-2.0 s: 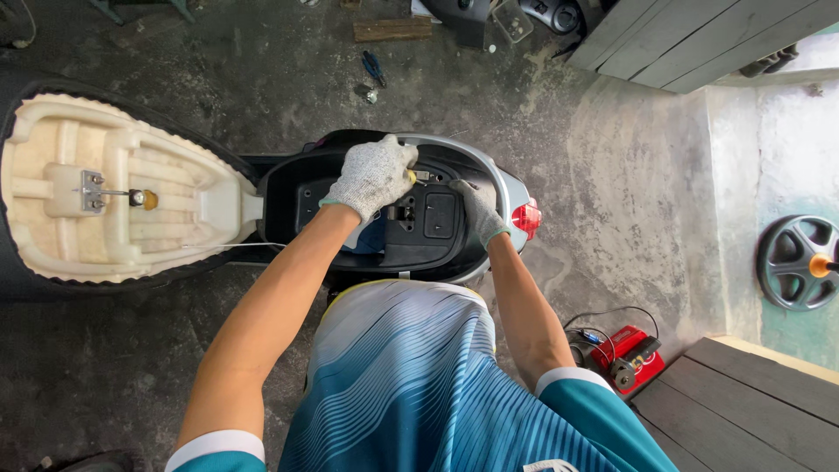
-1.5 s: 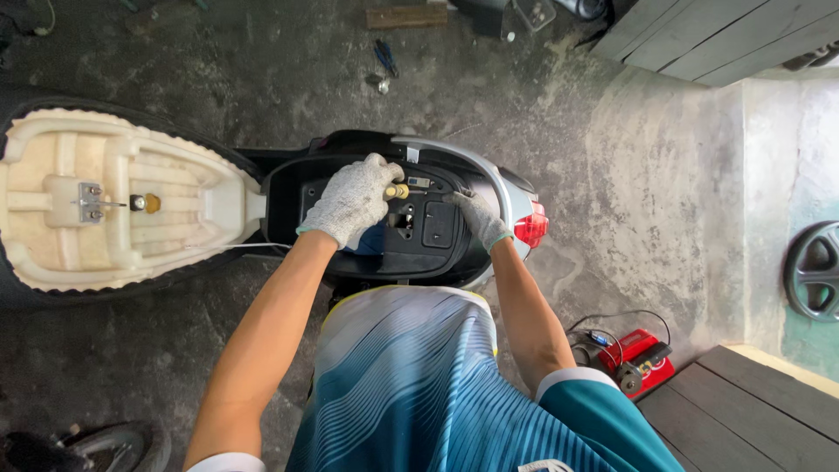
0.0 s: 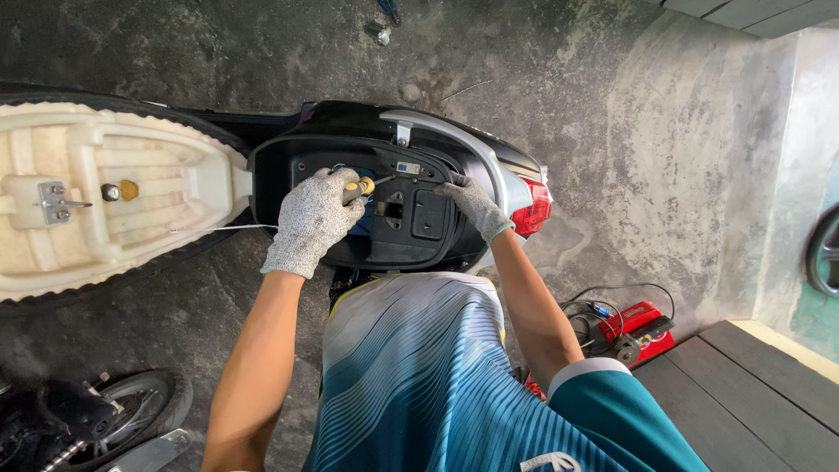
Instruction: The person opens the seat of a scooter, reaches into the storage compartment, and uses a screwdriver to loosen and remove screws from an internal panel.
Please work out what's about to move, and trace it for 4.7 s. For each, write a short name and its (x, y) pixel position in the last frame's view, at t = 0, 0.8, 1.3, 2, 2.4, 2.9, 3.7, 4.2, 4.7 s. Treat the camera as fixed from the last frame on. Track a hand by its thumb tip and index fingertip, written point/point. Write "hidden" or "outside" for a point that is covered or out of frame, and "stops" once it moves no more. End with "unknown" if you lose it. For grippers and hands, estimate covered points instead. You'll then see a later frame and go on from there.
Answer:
yellow and black screwdriver: (366, 186) (376, 179) (376, 172) (373, 174) (378, 172) (379, 177) (369, 174) stops
left hand: (361, 206)/(354, 181) (374, 177)/(342, 180) (359, 178)/(368, 166) (367, 178)/(343, 171) (364, 180)/(373, 168) (374, 188)/(375, 174) (371, 194)/(369, 162) (358, 203)/(362, 168) (354, 195)/(352, 157)

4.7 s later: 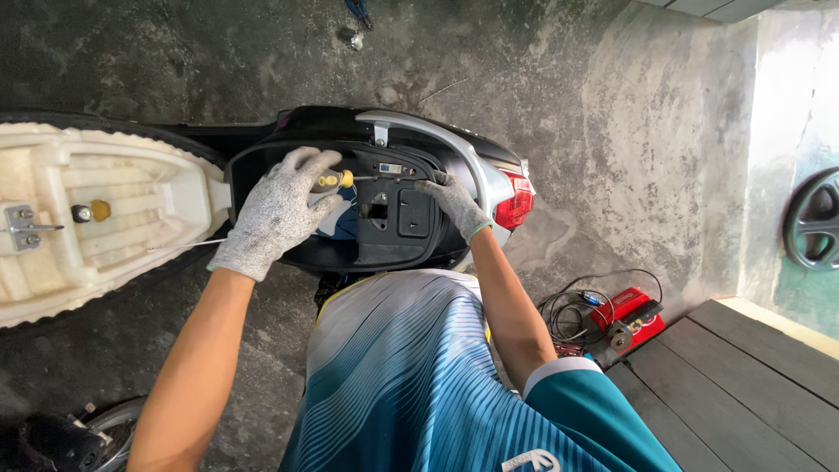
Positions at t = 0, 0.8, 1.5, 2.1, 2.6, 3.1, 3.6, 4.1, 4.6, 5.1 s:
left hand: (337, 197)/(332, 159) (334, 193)/(345, 180) (340, 182)/(337, 174) (340, 192)/(337, 185) (336, 192)/(345, 180) (342, 206)/(346, 188) (338, 209)/(347, 184) (341, 209)/(348, 182) (343, 203)/(345, 169) (345, 205)/(343, 177)

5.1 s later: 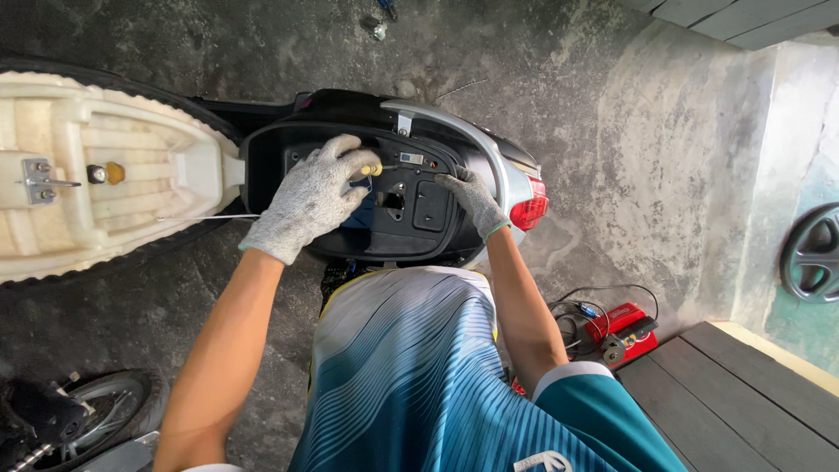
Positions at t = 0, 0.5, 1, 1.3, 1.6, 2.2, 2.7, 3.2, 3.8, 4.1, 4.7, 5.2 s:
yellow and black screwdriver: (375, 168) (371, 165) (376, 165) (379, 169) (376, 169) (372, 165) (365, 169) (364, 178) (168, 296) (167, 299) (165, 304) (269, 307)
black scooter seat with cream underside: (87, 174) (87, 174) (87, 174) (87, 174) (87, 174) (87, 174) (87, 174) (87, 174) (87, 174) (74, 181) (210, 182) (262, 179)
left hand: (370, 190)/(370, 161) (378, 178)/(367, 158) (385, 171)/(366, 160) (378, 173)/(369, 168) (376, 174)/(357, 165) (364, 187)/(367, 154) (368, 168)/(349, 157) (357, 192)/(357, 171) (66, 242)/(92, 236) (7, 280)/outside (224, 299)/(152, 272) (372, 259)/(331, 199)
right hand: (438, 177)/(436, 172) (439, 178)/(438, 174) (441, 180)/(438, 177) (441, 180)/(438, 176) (441, 180)/(438, 176) (439, 179)/(437, 176) (439, 184)/(437, 180) (443, 186)/(440, 182) (453, 195)/(451, 188) (449, 196)/(447, 188) (453, 192)/(450, 182) (449, 176)/(437, 177)

